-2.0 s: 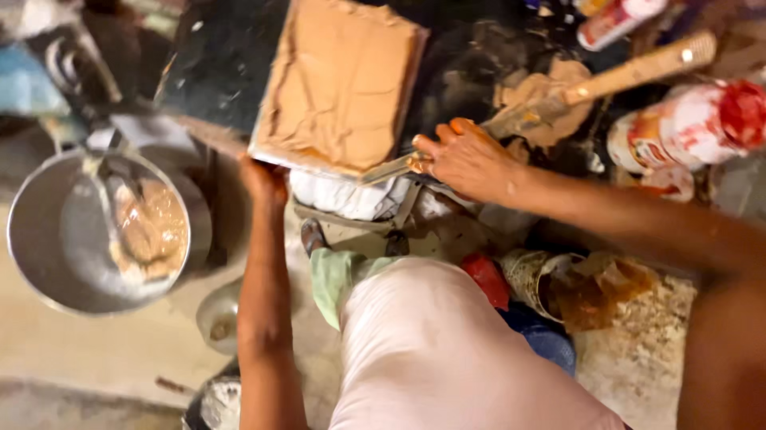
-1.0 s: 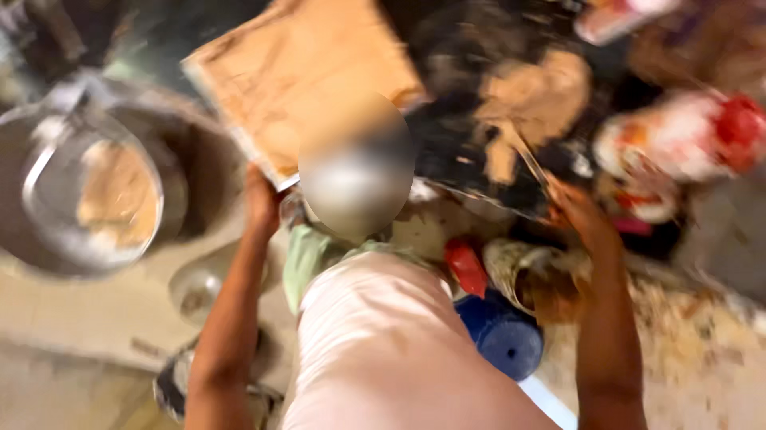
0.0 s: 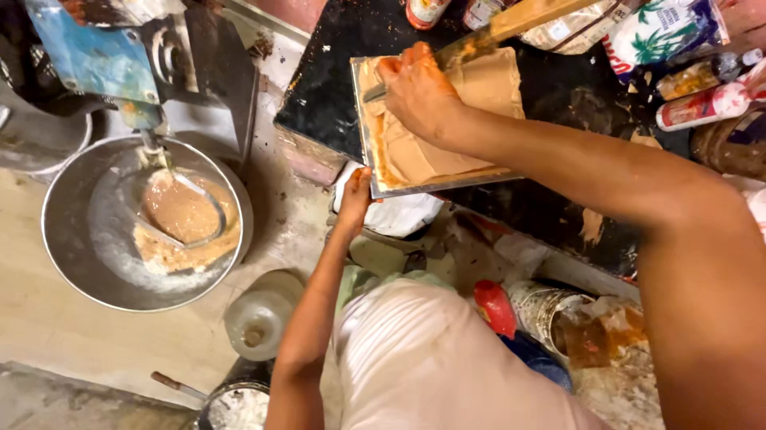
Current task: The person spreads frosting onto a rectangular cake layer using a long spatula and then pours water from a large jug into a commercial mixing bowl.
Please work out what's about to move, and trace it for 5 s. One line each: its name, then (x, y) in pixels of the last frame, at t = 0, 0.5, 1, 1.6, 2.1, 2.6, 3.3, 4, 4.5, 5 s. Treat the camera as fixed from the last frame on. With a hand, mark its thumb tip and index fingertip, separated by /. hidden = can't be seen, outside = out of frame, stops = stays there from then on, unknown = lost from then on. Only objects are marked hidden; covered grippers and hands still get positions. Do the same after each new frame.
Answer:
rectangular frosted cake on silver board: (443, 124) (444, 116) (440, 102) (432, 84) (412, 88) (434, 99) (430, 106) (452, 90) (418, 88) (435, 75)
long metal spatula with wooden handle: (467, 50) outside (536, 145) (688, 198) (579, 216) (504, 64) outside (439, 146) (606, 214) (714, 204)
left hand: (366, 169)/(378, 174) (371, 163)/(379, 171) (358, 161)/(370, 160) (348, 161)/(370, 152) (334, 166)/(352, 156) (359, 172)/(382, 170) (364, 176)/(384, 178) (371, 170)/(390, 173) (338, 164)/(365, 156) (353, 151)/(377, 133)
right hand: (408, 95)/(413, 85) (406, 43)/(413, 42) (442, 167)/(441, 169) (674, 230)/(686, 210) (597, 240)/(581, 228) (426, 118)/(424, 115) (389, 48)/(401, 47) (477, 168)/(458, 154) (595, 238)/(600, 222) (685, 220)/(694, 207)

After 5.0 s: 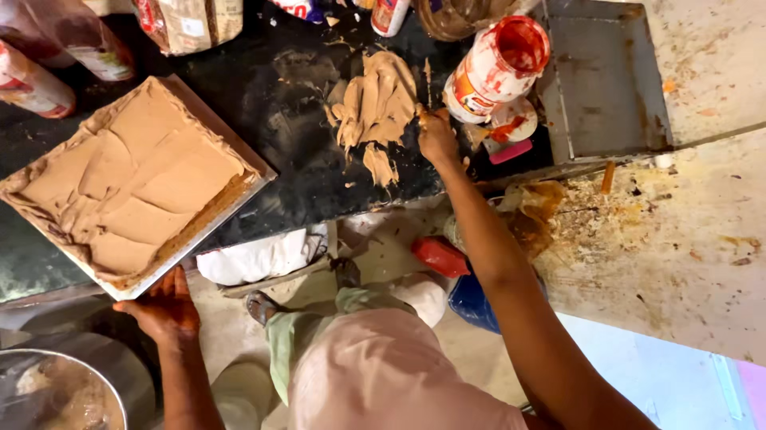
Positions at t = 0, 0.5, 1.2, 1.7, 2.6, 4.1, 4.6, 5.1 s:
rectangular frosted cake on silver board: (135, 185) (146, 200) (183, 194) (169, 190) (179, 193) (200, 201) (193, 212) (214, 207)
long metal spatula with wooden handle: (427, 98) (341, 159) (132, 179) (121, 168) (90, 125) (444, 96) (271, 178) (95, 143)
left hand: (112, 310)/(138, 266) (112, 320)/(140, 278) (150, 297)/(174, 285) (144, 296)/(172, 282) (145, 297)/(171, 282) (205, 280)/(225, 263) (201, 291)/(229, 277) (194, 280)/(227, 275)
right hand: (423, 123)/(419, 110) (371, 171)/(358, 165) (111, 257)/(115, 247) (105, 243)/(119, 233) (80, 184)/(76, 176) (450, 128)/(440, 116) (313, 177)/(284, 173) (87, 212)/(87, 199)

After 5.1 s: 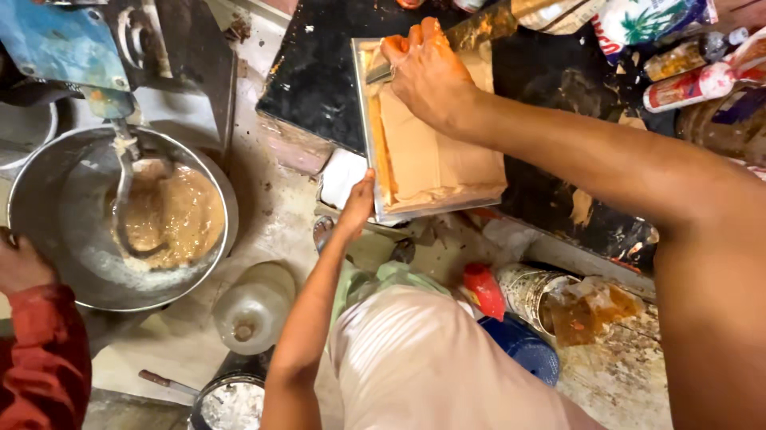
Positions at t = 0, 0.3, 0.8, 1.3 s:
long metal spatula with wooden handle: (481, 29) (521, 69) (507, 34) (486, 39)
right hand: (414, 75)/(419, 63) (425, 106)/(433, 93) (421, 82)/(427, 78) (416, 80)/(421, 72)

